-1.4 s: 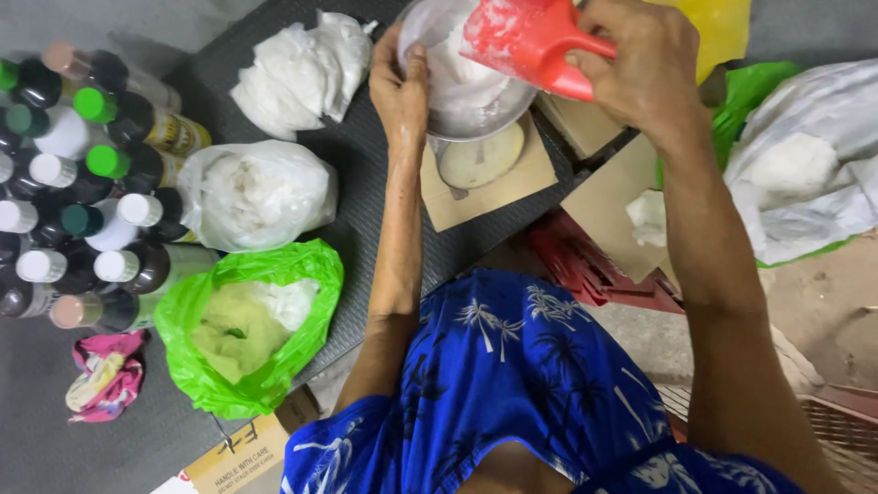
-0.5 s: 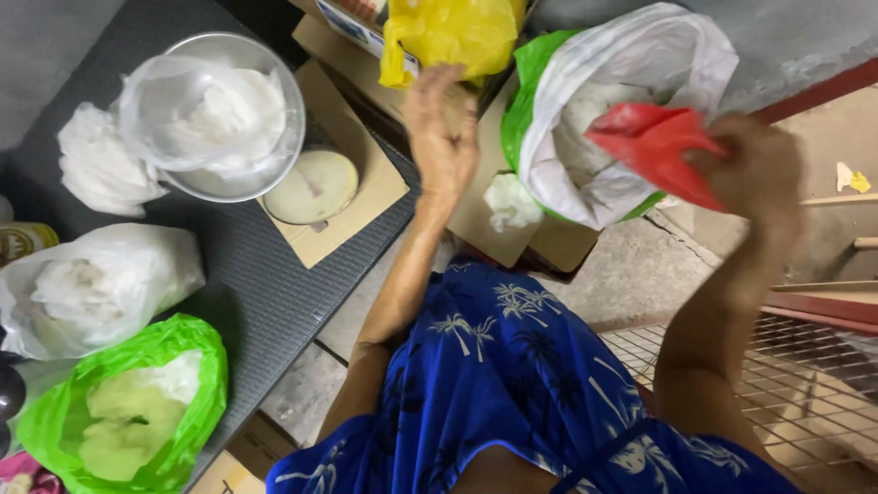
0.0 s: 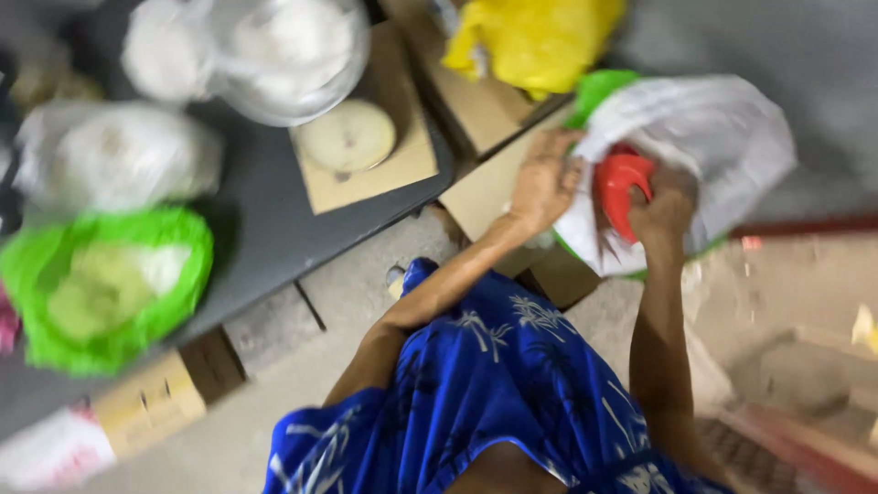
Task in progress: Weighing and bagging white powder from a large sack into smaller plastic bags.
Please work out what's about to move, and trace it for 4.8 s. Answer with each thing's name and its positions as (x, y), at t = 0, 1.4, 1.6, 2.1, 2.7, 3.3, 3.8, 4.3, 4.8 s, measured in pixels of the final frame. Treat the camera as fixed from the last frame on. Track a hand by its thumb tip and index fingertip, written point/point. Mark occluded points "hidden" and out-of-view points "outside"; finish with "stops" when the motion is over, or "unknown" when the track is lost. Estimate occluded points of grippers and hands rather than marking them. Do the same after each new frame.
red plastic scoop: (623, 187) (304, 287) stops
clear plastic bag of white powder: (281, 48) (303, 56) (309, 54) (254, 25) (220, 30) (307, 56) (282, 80) (320, 87) (308, 80)
large white sack of powder: (675, 165) (306, 265) stops
left hand: (580, 163)/(581, 133) (260, 69)/(218, 38) (282, 67)/(260, 39) outside outside outside (282, 69)/outside (344, 90)/(346, 77) (322, 89)/(335, 91)
right hand: (633, 190)/(649, 177) (339, 56)/outside (333, 58)/(352, 14) outside outside (291, 89)/(309, 2) (288, 57)/(289, 7) (249, 60)/(257, 25) outside

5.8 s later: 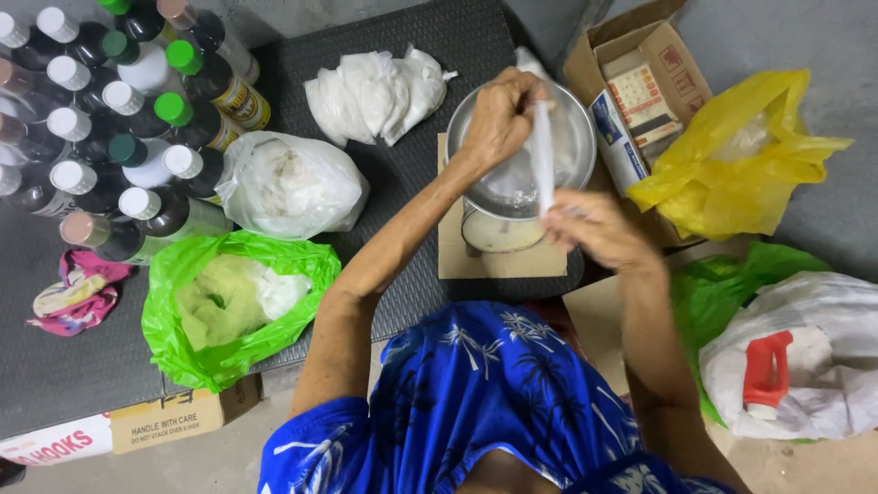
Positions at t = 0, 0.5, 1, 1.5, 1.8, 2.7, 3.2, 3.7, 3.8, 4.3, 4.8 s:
clear plastic bag of white powder: (535, 117) (541, 183) (520, 150) (505, 149) (500, 148) (497, 141) (498, 136) (498, 132) (500, 134) (514, 144) (438, 159)
left hand: (543, 107)/(545, 102) (552, 159)/(548, 155) (497, 138)/(504, 135) (511, 145)/(514, 143) (514, 152)/(513, 142) (516, 157)/(520, 148) (496, 145)/(506, 141) (507, 146)/(515, 147) (512, 148)/(518, 147) (520, 159)/(512, 137) (400, 158)/(452, 131)
right hand: (549, 218)/(542, 223) (596, 123)/(591, 133) (555, 147)/(556, 134) (514, 158)/(520, 150) (520, 146)/(530, 144) (527, 151)/(526, 141) (514, 156)/(515, 152) (519, 154)/(521, 142) (523, 151)/(524, 141) (532, 129)/(527, 119) (465, 167)/(458, 97)

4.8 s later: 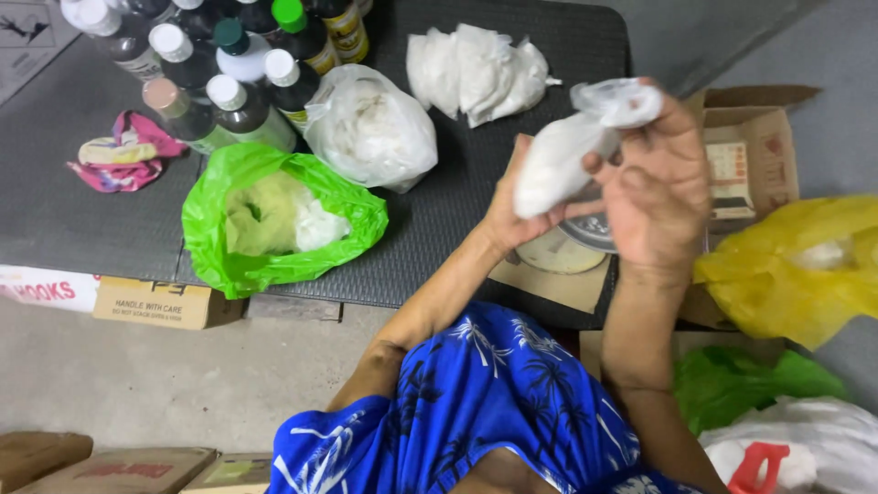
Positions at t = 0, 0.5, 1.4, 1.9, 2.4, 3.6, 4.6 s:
clear plastic bag of white powder: (565, 155) (466, 151) (429, 41) (406, 53) stops
empty clear plastic bag: hidden hidden hidden hidden (395, 127) (415, 141) (367, 106)
left hand: (522, 139)/(579, 132) (462, 152)/(451, 120) (413, 23)/(401, 2) (389, 114)/(398, 113) (375, 133)/(370, 128) (367, 132)/(364, 126) (346, 115)/(345, 105)
right hand: (622, 173)/(651, 102) (475, 186)/(526, 131) (441, 78)/(458, 43) (449, 82)/(446, 75) (426, 132)/(420, 106) (473, 117)/(468, 113) (414, 153)/(408, 151)

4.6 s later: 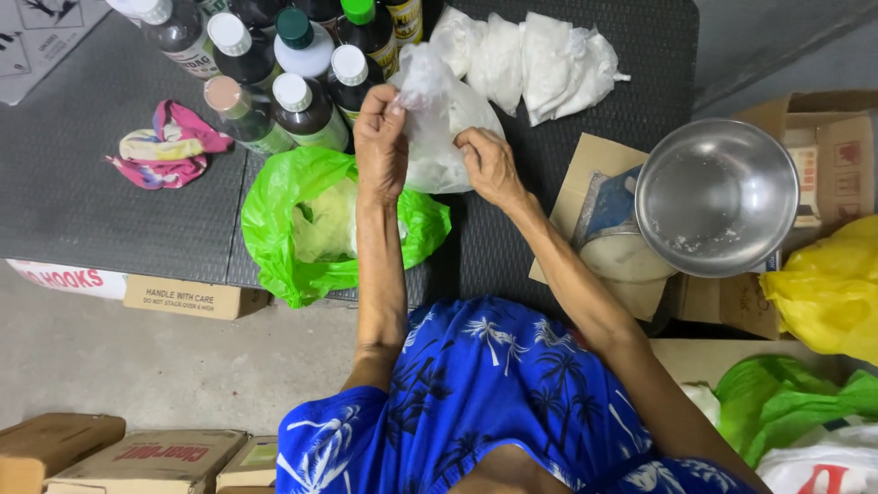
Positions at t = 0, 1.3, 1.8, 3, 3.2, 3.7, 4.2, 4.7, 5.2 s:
empty clear plastic bag: (425, 99) (480, 121) (493, 150) (571, 119) (544, 129) (556, 125) (519, 138) (539, 141) (522, 145)
left hand: (407, 109)/(406, 98) (443, 130)/(444, 124) (480, 148)/(477, 146) (519, 121)/(509, 93) (480, 78)/(487, 81) (510, 110)/(511, 98) (459, 73)/(470, 81) (485, 135)/(484, 124) (474, 111)/(481, 94)
right hand: (467, 146)/(461, 144) (527, 135)/(526, 129) (504, 148)/(502, 149) (667, 96)/(650, 101) (628, 125)/(617, 123) (641, 111)/(621, 108) (557, 166)/(553, 163) (617, 125)/(610, 122) (576, 157)/(577, 148)

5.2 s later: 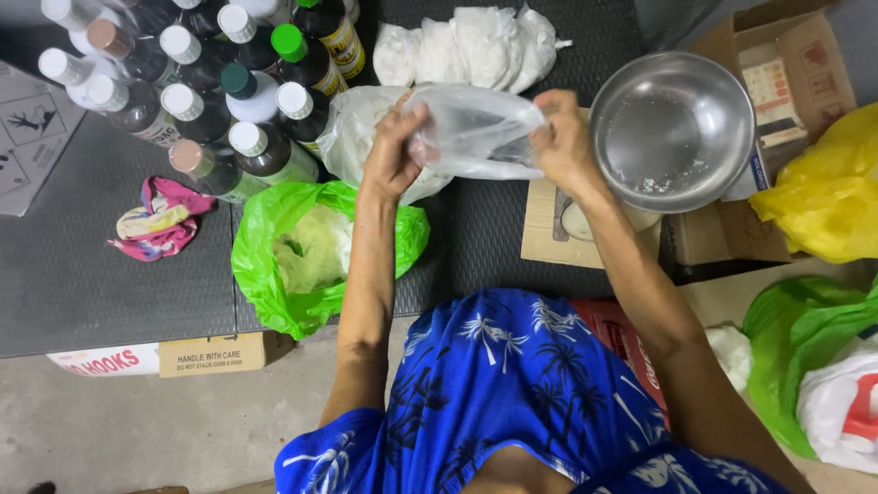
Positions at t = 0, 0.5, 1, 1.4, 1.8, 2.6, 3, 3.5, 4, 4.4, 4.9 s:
red plastic scoop: (863, 410) (863, 410) (863, 410) (863, 410) (863, 410) (863, 410) (863, 410) (863, 410) (846, 390) (862, 384) (845, 426)
empty clear plastic bag: (476, 133) (481, 134) (513, 121) (531, 120) (602, 130) (629, 123) (643, 135) (650, 139) stops
large white sack of powder: (840, 405) (840, 405) (840, 405) (840, 405) (840, 405) (840, 405) (840, 405) (840, 405) (840, 405) (870, 384) (868, 405)
left hand: (420, 113)/(424, 95) (427, 142)/(430, 101) (433, 145)/(459, 110) (446, 140)/(448, 106) (517, 136)/(537, 114) (565, 128)/(585, 90) (603, 143)/(615, 114) (691, 138)/(702, 114) (820, 334)/(845, 308) (827, 385)/(817, 334) (814, 404)/(830, 375)
right hand: (535, 131)/(533, 123) (539, 126)/(533, 101) (567, 138)/(555, 87) (625, 106)/(634, 80) (634, 160)/(659, 111) (688, 155)/(689, 111) (677, 153)/(683, 122) (783, 258)/(809, 238) (838, 411)/(860, 408) (865, 399)/outside (877, 447)/(868, 430)

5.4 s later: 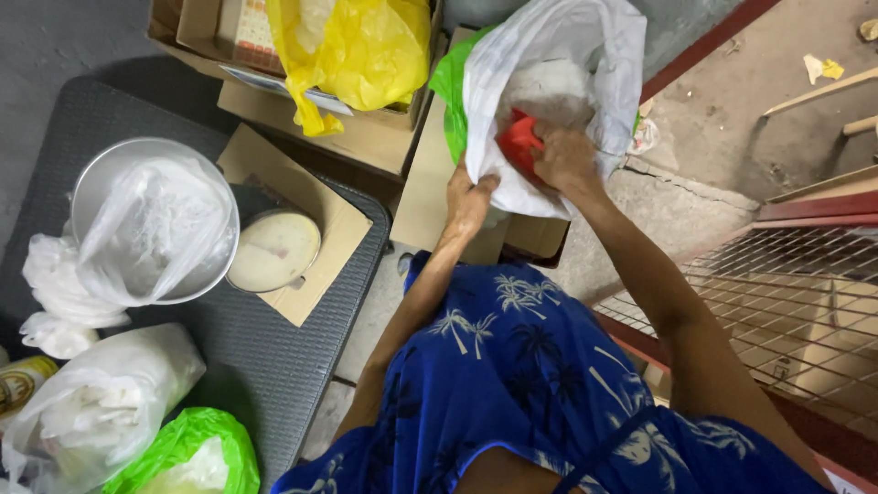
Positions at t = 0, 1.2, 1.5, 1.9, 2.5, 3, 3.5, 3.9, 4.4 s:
red plastic scoop: (523, 144) (526, 88) (536, 114) (552, 110) (555, 126) (557, 103) (405, 127) (258, 218) (153, 277)
empty clear plastic bag: (155, 226) (155, 226) (155, 226) (155, 226) (155, 226) (155, 226) (155, 226) (155, 226) (149, 244)
large white sack of powder: (553, 103) (550, 81) (550, 89) (565, 91) (544, 89) (530, 101) (428, 225) stops
left hand: (495, 177)/(484, 145) (477, 132)/(445, 96) (475, 126)/(456, 74) (489, 126)/(483, 79) (452, 108)/(447, 66) (466, 126)/(452, 96) (339, 196)/(335, 173) (110, 296)/(60, 296) (120, 273)/(111, 268)
right hand: (535, 152)/(537, 132) (545, 114)/(555, 99) (560, 150)/(575, 146) (572, 144)/(583, 145) (579, 157)/(593, 156) (590, 143)/(609, 146) (470, 146)/(486, 141) (315, 207)/(312, 182) (192, 245)/(151, 235)

